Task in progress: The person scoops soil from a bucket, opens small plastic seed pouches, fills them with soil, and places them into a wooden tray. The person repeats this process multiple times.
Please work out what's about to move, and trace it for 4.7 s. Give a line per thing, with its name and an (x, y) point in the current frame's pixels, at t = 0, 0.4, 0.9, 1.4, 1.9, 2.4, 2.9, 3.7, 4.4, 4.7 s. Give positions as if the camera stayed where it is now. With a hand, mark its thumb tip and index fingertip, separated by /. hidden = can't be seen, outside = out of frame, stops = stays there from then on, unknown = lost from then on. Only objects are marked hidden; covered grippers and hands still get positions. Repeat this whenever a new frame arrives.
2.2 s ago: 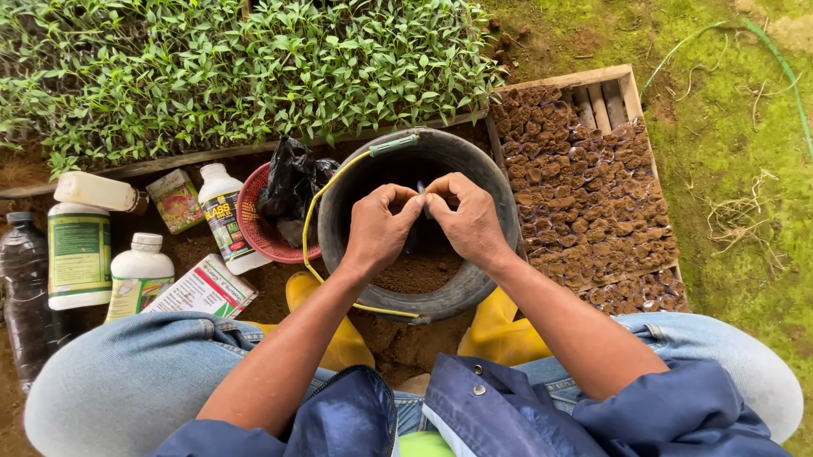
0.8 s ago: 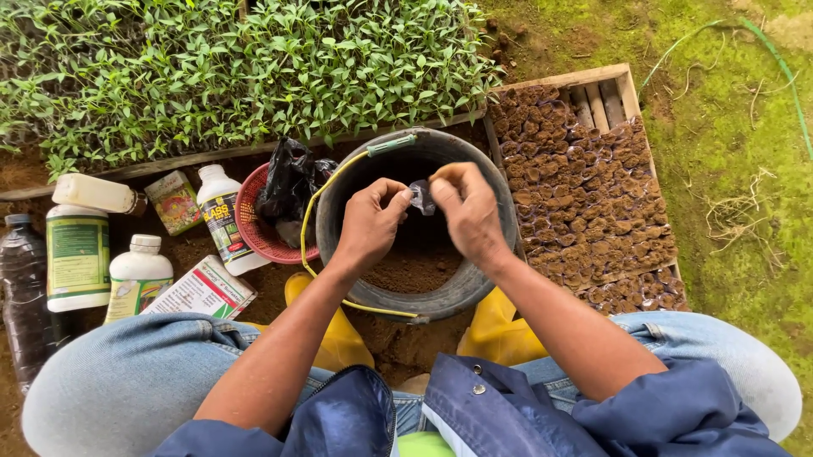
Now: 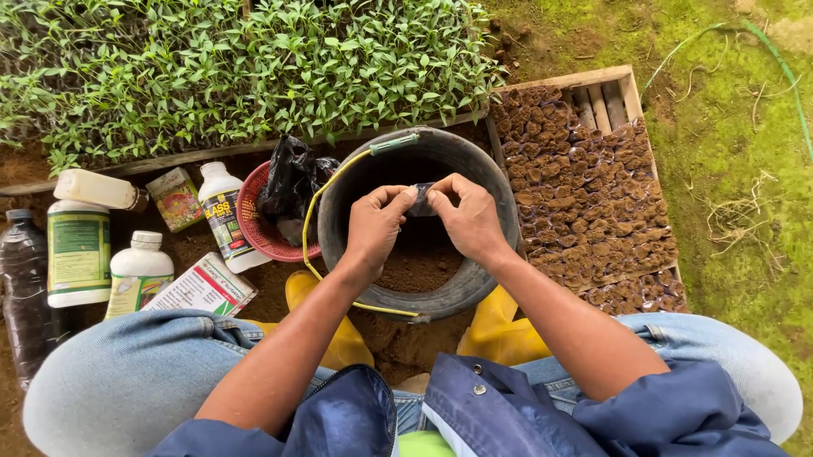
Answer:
small clear plastic seed pouch: (422, 199) (416, 195) (417, 195) (420, 197) (421, 197) (422, 201) (420, 190) (408, 219) stops
left hand: (411, 193)/(414, 195) (400, 186)/(408, 194) (407, 186)/(411, 195) (412, 188)/(413, 195) (408, 186)/(412, 195) (412, 184)/(418, 196) (404, 178)/(420, 181) (399, 252)/(409, 219) (387, 242)/(401, 225) (391, 244)/(401, 232)
right hand: (432, 195)/(428, 194) (430, 199)/(424, 201) (432, 195)/(427, 201) (436, 195)/(427, 196) (436, 204)/(427, 180) (435, 191)/(426, 195) (438, 186)/(426, 192) (408, 278)/(415, 254) (429, 220)/(431, 218) (443, 186)/(435, 204)

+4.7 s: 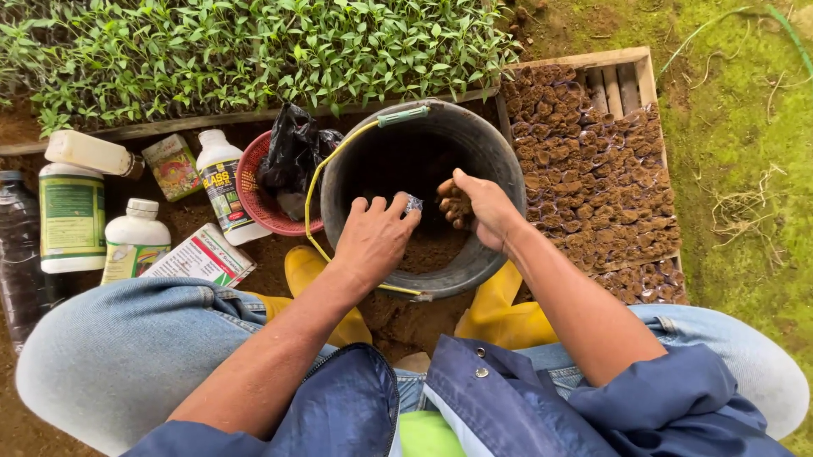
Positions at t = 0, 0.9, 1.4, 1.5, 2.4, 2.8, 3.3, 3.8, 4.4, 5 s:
left hand: (397, 225)/(407, 214) (416, 227)/(423, 218) (412, 226)/(423, 208) (412, 226)/(422, 207) (409, 231)/(410, 226) (397, 232)/(399, 221) (395, 222)/(399, 210) (397, 222)/(406, 209) stops
right hand: (454, 169)/(444, 186) (442, 172)/(432, 165) (430, 203)/(438, 212) (430, 201)/(440, 211) (426, 207)/(430, 213) (419, 209)/(415, 211) (405, 265)/(406, 256) (440, 176)/(424, 171) (450, 149)/(445, 157) (446, 154)/(418, 144)

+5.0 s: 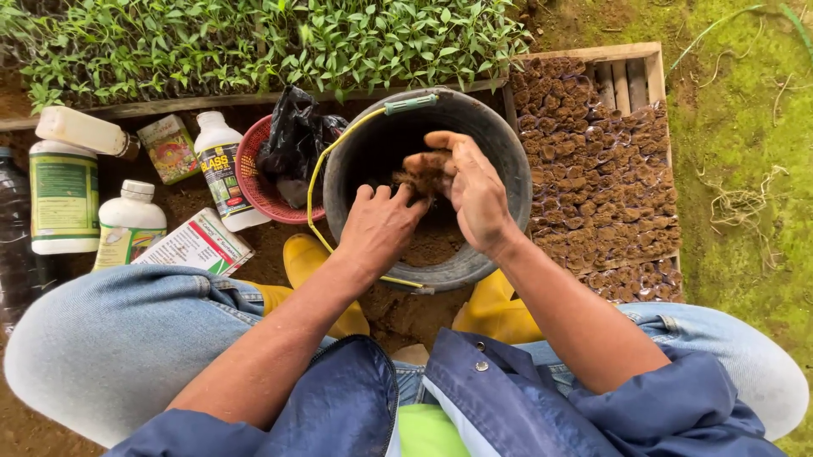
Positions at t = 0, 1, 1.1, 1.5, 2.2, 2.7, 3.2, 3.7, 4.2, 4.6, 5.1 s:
small clear plastic seed pouch: (417, 196) (402, 187) (406, 188) (410, 192) (399, 185) (392, 186) (403, 193) (412, 195) (422, 184) (408, 174) (404, 185)
left hand: (405, 212)/(418, 201) (391, 206)/(400, 195) (395, 206)/(402, 198) (398, 206)/(406, 197) (390, 201)/(396, 193) (386, 199)/(391, 195) (400, 208)/(400, 206) (402, 206)/(404, 204) (407, 187)/(414, 189) (391, 158)/(434, 178) (390, 148)/(418, 171)
right hand: (459, 145)/(430, 134) (434, 195)/(423, 187) (437, 170)/(424, 166) (447, 189)/(411, 185) (406, 238)/(403, 226) (410, 248)/(407, 243) (446, 190)/(407, 150) (428, 198)/(420, 198) (431, 177)/(435, 183) (423, 177)/(422, 178) (439, 175)/(412, 175)

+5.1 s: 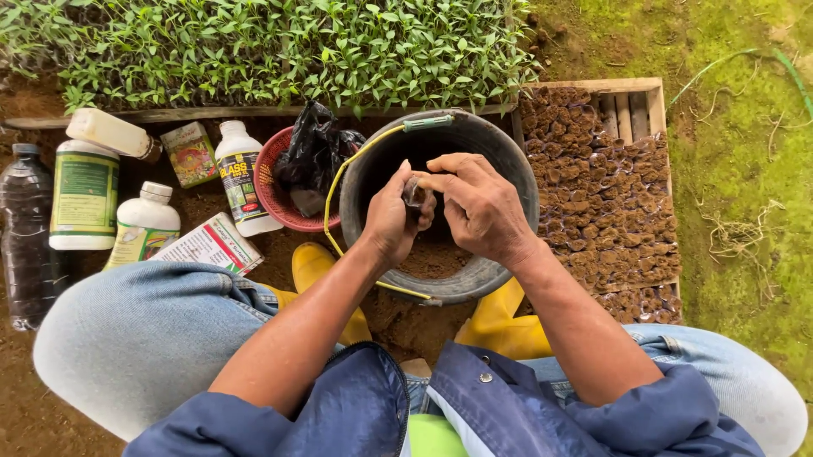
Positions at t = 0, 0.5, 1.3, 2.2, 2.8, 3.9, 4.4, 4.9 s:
small clear plastic seed pouch: (414, 194) (417, 198) (415, 199) (413, 197) (436, 220) (439, 220) (439, 217) (433, 208)
left hand: (401, 160)/(427, 183) (403, 161)/(434, 184) (405, 157)/(424, 189) (395, 163)/(419, 192) (421, 182)/(443, 212) (422, 187)/(435, 213) (425, 179)/(443, 205) (419, 170)/(437, 196)
right hand: (449, 185)/(424, 184) (456, 179)/(431, 187) (410, 263)/(414, 264) (426, 186)/(423, 212) (493, 136)/(481, 184) (493, 145)/(479, 202) (487, 151)/(468, 204) (464, 192)/(424, 192)

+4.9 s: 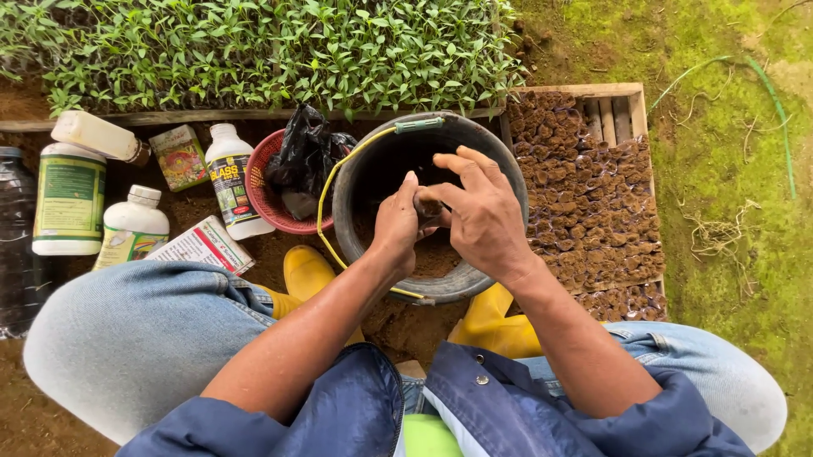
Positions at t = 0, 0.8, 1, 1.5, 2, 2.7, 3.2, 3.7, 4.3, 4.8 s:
small clear plastic seed pouch: (428, 209) (418, 185) (418, 191) (416, 200) (420, 202) (420, 201) (417, 201) (424, 198) (433, 202) (423, 204)
left hand: (414, 172)/(432, 198) (397, 160)/(427, 180) (396, 158)/(429, 184) (400, 159)/(428, 193) (403, 165)/(425, 195) (407, 166)/(427, 196) (400, 165)/(423, 193) (387, 166)/(427, 169) (396, 163)/(442, 184) (395, 161)/(430, 192)
right hand: (458, 193)/(419, 193) (418, 235)/(424, 229) (408, 263)/(413, 241) (408, 266)/(407, 261) (456, 176)/(445, 171) (460, 206)/(418, 173) (462, 212)/(418, 176) (414, 216)/(435, 189) (451, 206)/(439, 167) (461, 214)/(428, 177)

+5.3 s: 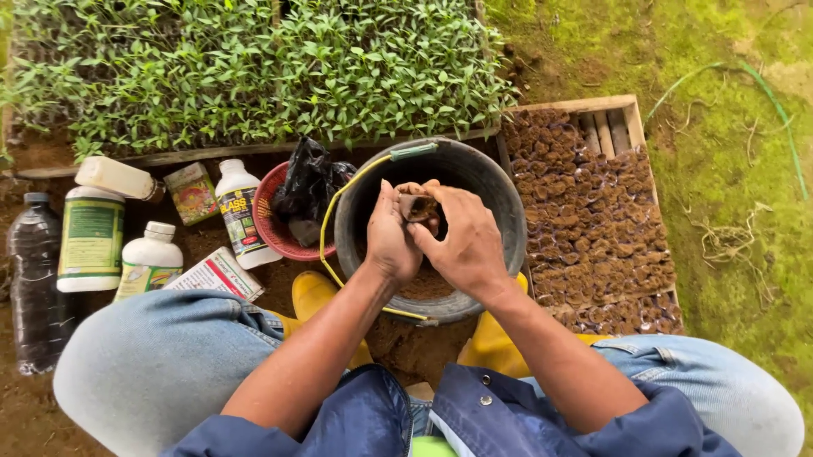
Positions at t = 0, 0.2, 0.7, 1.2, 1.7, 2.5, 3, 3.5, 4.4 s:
small clear plastic seed pouch: (419, 211) (423, 210) (429, 210) (541, 142) (627, 127) (601, 132) (596, 131) (596, 128) (577, 122)
left hand: (374, 180)/(415, 194) (382, 181)/(417, 189) (384, 183)/(429, 179) (440, 204)/(424, 179) (408, 185)/(400, 162) (427, 194)/(425, 173) (427, 196)/(426, 176) (429, 199)/(428, 180) (439, 206)/(445, 184)
right hand: (414, 226)/(428, 188) (405, 227)/(429, 192) (415, 220)/(424, 195) (525, 161)/(528, 143) (616, 134)/(624, 127) (595, 136)/(593, 132) (597, 136)/(594, 132) (595, 131)/(594, 132) (609, 133)/(604, 141)

